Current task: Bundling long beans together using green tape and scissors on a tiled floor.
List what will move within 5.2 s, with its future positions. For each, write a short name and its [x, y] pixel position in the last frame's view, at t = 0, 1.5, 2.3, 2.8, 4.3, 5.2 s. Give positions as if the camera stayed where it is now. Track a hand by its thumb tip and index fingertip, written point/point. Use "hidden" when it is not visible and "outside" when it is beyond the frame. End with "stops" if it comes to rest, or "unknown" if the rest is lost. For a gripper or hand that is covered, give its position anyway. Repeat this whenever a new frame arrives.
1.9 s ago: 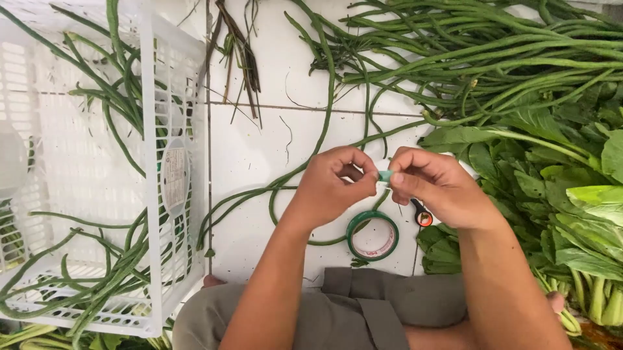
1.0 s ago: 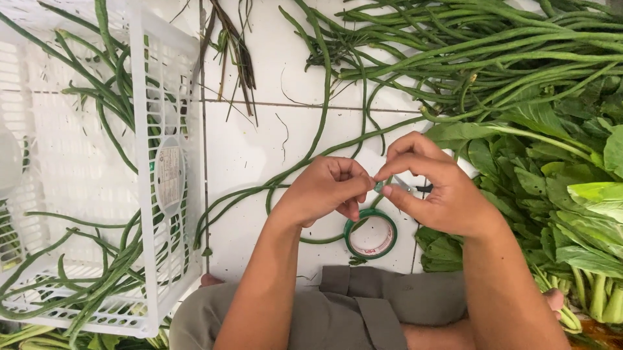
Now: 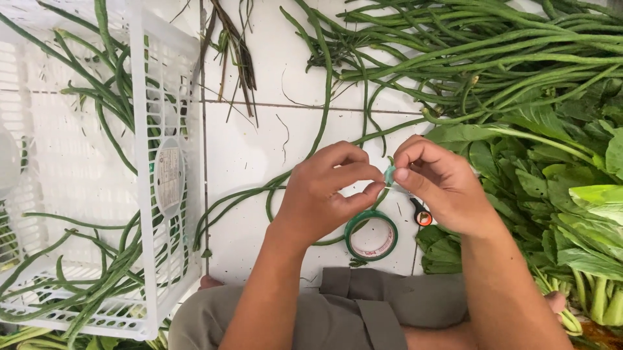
small piece of green tape: [389, 176] [375, 175] [456, 135] [475, 128] [399, 148] [382, 151]
bunch of long beans: [287, 176] [287, 176] [287, 176] [359, 172] [417, 163] [377, 163]
left hand: [374, 179]/[382, 179] [360, 159]/[362, 163] [345, 159]/[313, 122] [329, 180]/[327, 174] [373, 158]/[398, 149] [361, 155]/[391, 162]
right hand: [396, 174]/[396, 174] [386, 181]/[381, 179] [470, 138]/[466, 134] [491, 129]/[485, 127] [394, 151]/[396, 151] [381, 156]/[370, 160]

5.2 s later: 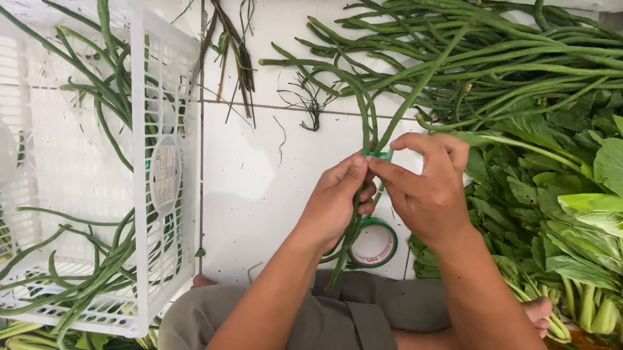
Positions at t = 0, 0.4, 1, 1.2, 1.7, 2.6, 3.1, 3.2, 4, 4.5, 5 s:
small piece of green tape: [379, 155] [358, 150] [371, 158] [375, 162] [369, 157] [369, 167] [374, 172] [370, 169] [369, 178] [368, 173] [370, 168]
bunch of long beans: [368, 163] [348, 155] [360, 158] [361, 158] [358, 156] [379, 165] [388, 169] [384, 166] [387, 173] [390, 167] [387, 164]
left hand: [358, 158]/[387, 166] [338, 146]/[362, 160] [356, 157]/[367, 126] [356, 157]/[366, 126] [351, 155]/[364, 124] [364, 165]/[372, 149] [363, 173]/[359, 167] [360, 168]/[358, 164] [365, 177]/[356, 178] [361, 163]/[366, 168] [392, 182]/[370, 164]
right hand: [377, 159]/[367, 163] [372, 167]/[381, 144] [385, 165]/[385, 173] [395, 171]/[382, 173] [383, 167]/[380, 171] [377, 163]/[375, 174] [377, 165]/[372, 180] [376, 162]/[371, 174] [373, 170]/[368, 176] [375, 165]/[370, 168] [381, 162]/[379, 170]

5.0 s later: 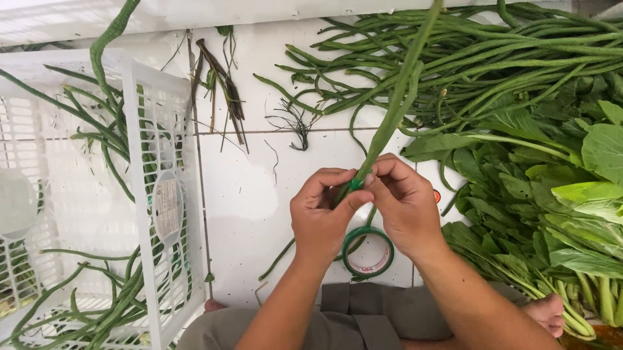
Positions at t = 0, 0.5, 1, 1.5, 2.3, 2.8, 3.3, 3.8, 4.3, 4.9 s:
small piece of green tape: [355, 183] [355, 179] [358, 188] [361, 196] [360, 182] outside hidden hidden hidden hidden
bunch of long beans: [356, 182] [351, 177] [350, 182] [363, 192] [363, 180] outside [33, 223] [143, 207] hidden hidden
left hand: [375, 194]/[354, 178] [345, 178]/[358, 173] [346, 181]/[357, 184] [354, 192]/[350, 172] [361, 188]/[368, 194] outside [37, 217]/[48, 223] [150, 208]/[146, 210] [304, 198]/[309, 199] [356, 190]/[356, 186]
right hand: [366, 176]/[365, 183] [358, 181]/[358, 182] [361, 186]/[364, 183] [367, 199]/[359, 169] [380, 182]/[376, 186] [368, 180]/[361, 169] [344, 186]/[337, 178] [333, 209]/[326, 196] [347, 200]/[340, 196] [490, 122]/[520, 56]

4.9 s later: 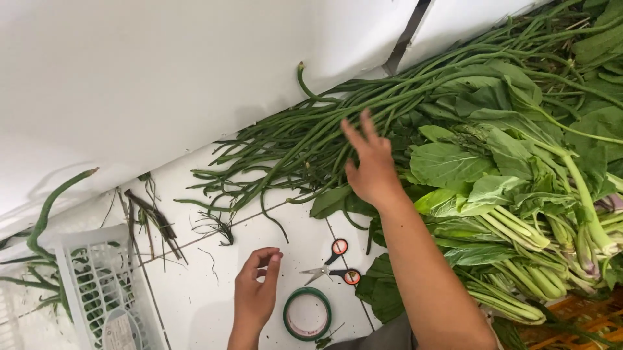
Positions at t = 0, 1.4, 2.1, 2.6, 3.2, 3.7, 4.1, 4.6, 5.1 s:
bunch of long beans: hidden [244, 259] [172, 327] [124, 328] [185, 285] [196, 278] [204, 271] [240, 275] [236, 269]
leafy green stalk: [349, 188] [349, 188] [349, 188] [349, 188] [349, 188] [349, 188] [349, 188] [356, 251] [326, 262]
left hand: [276, 259]/[280, 254] [233, 271]/[265, 272] [116, 295]/[132, 279] [105, 317]/[121, 303] [181, 264]/[198, 276] [191, 267]/[206, 283] [196, 257]/[212, 269] [270, 270]/[264, 271] [260, 266]/[247, 275]
right hand: [354, 167]/[342, 122] [250, 330]/[238, 342] outside [284, 252]/[273, 241] [262, 247]/[281, 229] [338, 226]/[350, 224] [322, 227]/[329, 224] [276, 327]/[270, 323] [333, 267]/[331, 231]

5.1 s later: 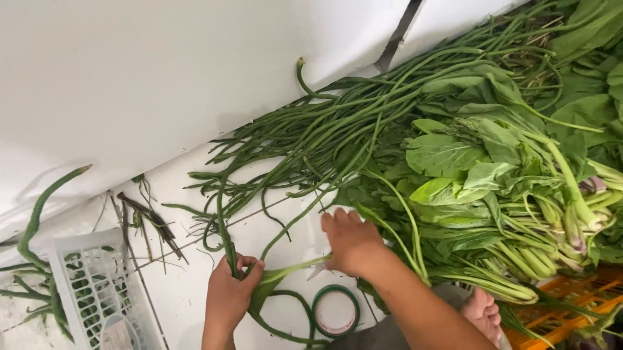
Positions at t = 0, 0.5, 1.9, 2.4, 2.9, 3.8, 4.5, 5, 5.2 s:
bunch of long beans: [237, 270] [220, 267] [202, 295] outside [208, 322] [225, 316] [261, 271] [280, 262] [265, 279]
leafy green stalk: [326, 259] [388, 284] hidden hidden hidden hidden hidden hidden hidden
left hand: [260, 267]/[248, 275] [239, 253]/[230, 264] [216, 265]/[222, 269] outside/[91, 301] [277, 309]/[274, 317] [287, 306]/[295, 272] [248, 296]/[251, 310] [238, 308]/[226, 289] [301, 301]/[272, 243]
right hand: [333, 264]/[329, 229] [407, 291]/[389, 268] [373, 334]/[379, 333] [276, 324]/[272, 324] [289, 217]/[297, 259] [310, 209]/[305, 242] [346, 178]/[336, 212] [358, 168]/[348, 198] [339, 179]/[330, 210]

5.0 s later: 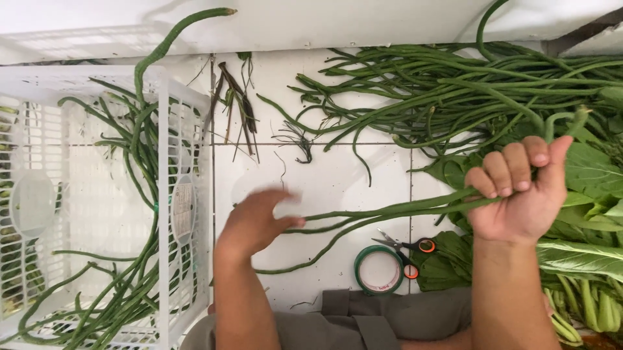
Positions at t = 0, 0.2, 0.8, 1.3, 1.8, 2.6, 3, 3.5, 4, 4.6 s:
bunch of long beans: [453, 201] [439, 212] [300, 194] [300, 187] [329, 196] stops
roll of green tape: [379, 269] [379, 269] [379, 269] [344, 248] [365, 203] [365, 183] [336, 173] [346, 174] [347, 191] [351, 191]
left hand: [305, 223]/[295, 200] [392, 247]/[370, 177] [295, 194]/[291, 202] [314, 199]/[293, 175] [347, 244]/[349, 208] [362, 217]/[360, 203] [320, 168]/[331, 173] [313, 167]/[319, 164] [330, 173]/[339, 165] [343, 186]/[348, 167]
right hand: [567, 139]/[541, 167] [535, 141]/[512, 171] [379, 240]/[377, 217] [358, 227]/[342, 216] [379, 187]/[381, 171] [378, 172]/[381, 159] [363, 207]/[350, 185] [361, 205]/[351, 195] [369, 215]/[356, 206] [375, 218]/[361, 205]

